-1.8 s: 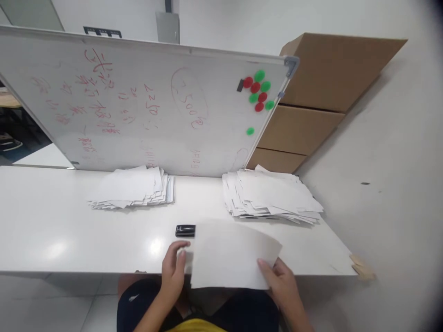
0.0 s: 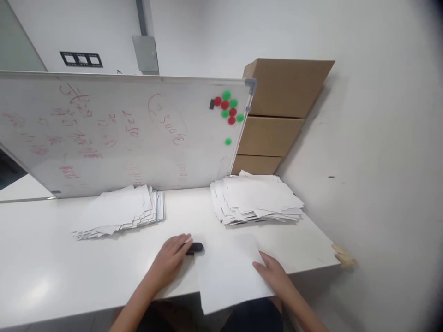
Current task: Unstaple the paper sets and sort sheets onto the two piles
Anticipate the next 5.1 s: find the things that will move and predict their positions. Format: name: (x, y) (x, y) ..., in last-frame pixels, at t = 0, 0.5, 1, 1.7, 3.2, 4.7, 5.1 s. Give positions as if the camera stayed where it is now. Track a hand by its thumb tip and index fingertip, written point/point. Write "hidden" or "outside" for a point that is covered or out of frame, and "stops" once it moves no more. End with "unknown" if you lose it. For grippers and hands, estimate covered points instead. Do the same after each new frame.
black stapler: (190, 247) (203, 253) stops
white paper set: (232, 272) (255, 259) (257, 230) (259, 194) stops
white paper set: hidden hidden hidden (178, 237) (216, 261) (232, 267) (234, 270)
left hand: (179, 251)/(190, 237) (172, 251)/(174, 234) (184, 259)/(190, 249) (169, 258)/(173, 251) outside (197, 272)/(197, 267) (213, 274)/(199, 240)
right hand: (255, 260)/(250, 254) (273, 236)/(265, 231) unknown

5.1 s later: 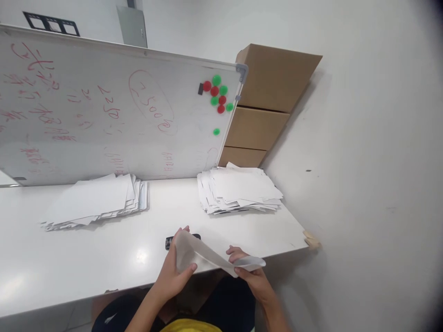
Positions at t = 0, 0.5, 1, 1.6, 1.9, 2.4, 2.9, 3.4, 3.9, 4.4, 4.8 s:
white paper set: (213, 255) (218, 273) (205, 248) (203, 256) (200, 259) (206, 262) (212, 266) (225, 249) (232, 257) (226, 258) (225, 256)
left hand: (193, 260)/(180, 229) (189, 300)/(196, 268) (179, 268)/(183, 254) (179, 260)/(179, 256) (175, 258)/(175, 258) unknown
right hand: (236, 266)/(232, 263) (229, 255)/(224, 247) (223, 252)/(221, 244) (219, 256)/(229, 229) (222, 254)/(223, 247) unknown

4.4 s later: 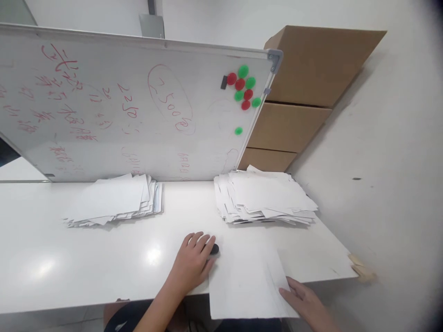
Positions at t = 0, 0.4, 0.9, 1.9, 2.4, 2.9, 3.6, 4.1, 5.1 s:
black stapler: (208, 249) (193, 253) stops
white paper set: (248, 275) (246, 273) (265, 274) (268, 192) stops
white paper set: hidden hidden hidden (145, 217) (214, 260) (239, 265) (233, 261) (278, 290) (262, 287)
left hand: (213, 251)/(217, 235) (224, 229)/(224, 221) (186, 210)/(189, 206) (133, 226)/(140, 221) (156, 224)/(158, 216) (126, 205)/(125, 204) (250, 304)/(256, 282) (234, 264)/(209, 234) (222, 275)/(223, 257)
right hand: (277, 284)/(268, 279) (275, 281)/(267, 276) (298, 276)/(296, 274) (259, 244)/(264, 229) (243, 265)/(240, 246) (262, 271)/(262, 254) (269, 280)/(258, 260) unknown

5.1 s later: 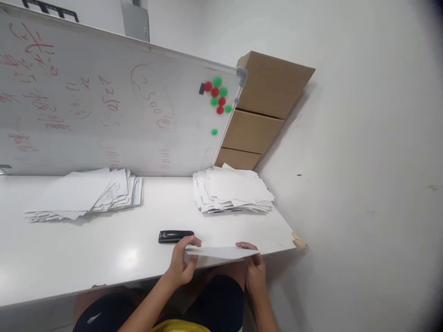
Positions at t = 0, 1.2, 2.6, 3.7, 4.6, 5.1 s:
white paper set: (221, 252) (221, 254) (246, 202) (237, 186) stops
white paper set: hidden hidden hidden (155, 236) (189, 238) (218, 242)
white sheets with printed text: hidden hidden hidden hidden (139, 248) (150, 238)
left hand: (193, 252)/(194, 237) (182, 235)/(182, 230) (99, 230)/(98, 218) (100, 254)/(103, 255) (137, 256)/(138, 252) (128, 247)/(114, 234)
right hand: (242, 247)/(240, 245) (242, 256)/(239, 252) (266, 197)/(263, 195) (186, 245)/(189, 225) (217, 238)/(218, 233) (240, 242)/(243, 240)

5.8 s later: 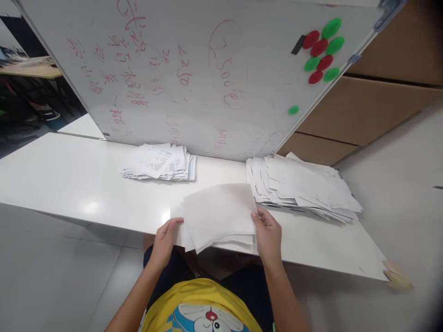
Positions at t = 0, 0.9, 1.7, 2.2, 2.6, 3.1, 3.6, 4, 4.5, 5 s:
white paper set: (220, 215) hidden (162, 241) (205, 225) (216, 225) (238, 242) (285, 249) (281, 251) (274, 251) (275, 249)
white sheets with printed text: (188, 232) (170, 206) (178, 199) stops
right hand: (251, 212)/(248, 209) (199, 205)/(200, 194) (210, 267)/(205, 207) (242, 233)/(240, 227) (254, 236)/(257, 227) (296, 251)/(289, 248) (317, 260)/(316, 258) (311, 261)/(310, 261) (307, 258)/(304, 257) (307, 255)/(305, 255)

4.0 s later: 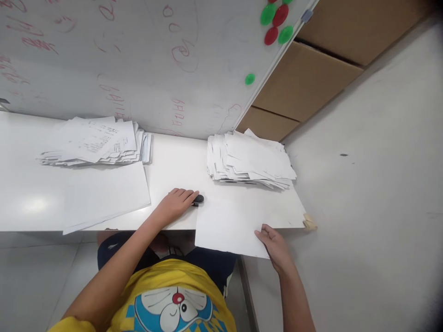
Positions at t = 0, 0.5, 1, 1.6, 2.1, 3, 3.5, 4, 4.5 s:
white paper set: (233, 226) (227, 227) (227, 225) (295, 160) (256, 159) stops
white sheets with printed text: (105, 195) (105, 195) (105, 195) (105, 195) (116, 204) (183, 213) (182, 217) (84, 218) (120, 207)
white sheet with a few printed lines: hidden hidden hidden hidden hidden (179, 214) (177, 218) (162, 206) hidden
left hand: (188, 201)/(198, 193) (195, 204)/(203, 196) (211, 211)/(211, 203) (131, 217)/(138, 203) (112, 237)/(121, 230) (158, 217)/(162, 210) (155, 220)/(165, 213) (20, 252)/(47, 244) (95, 230)/(101, 225)
right hand: (254, 230)/(254, 229) (251, 229)/(250, 227) (252, 226)/(251, 225) (313, 173)/(322, 180) unknown

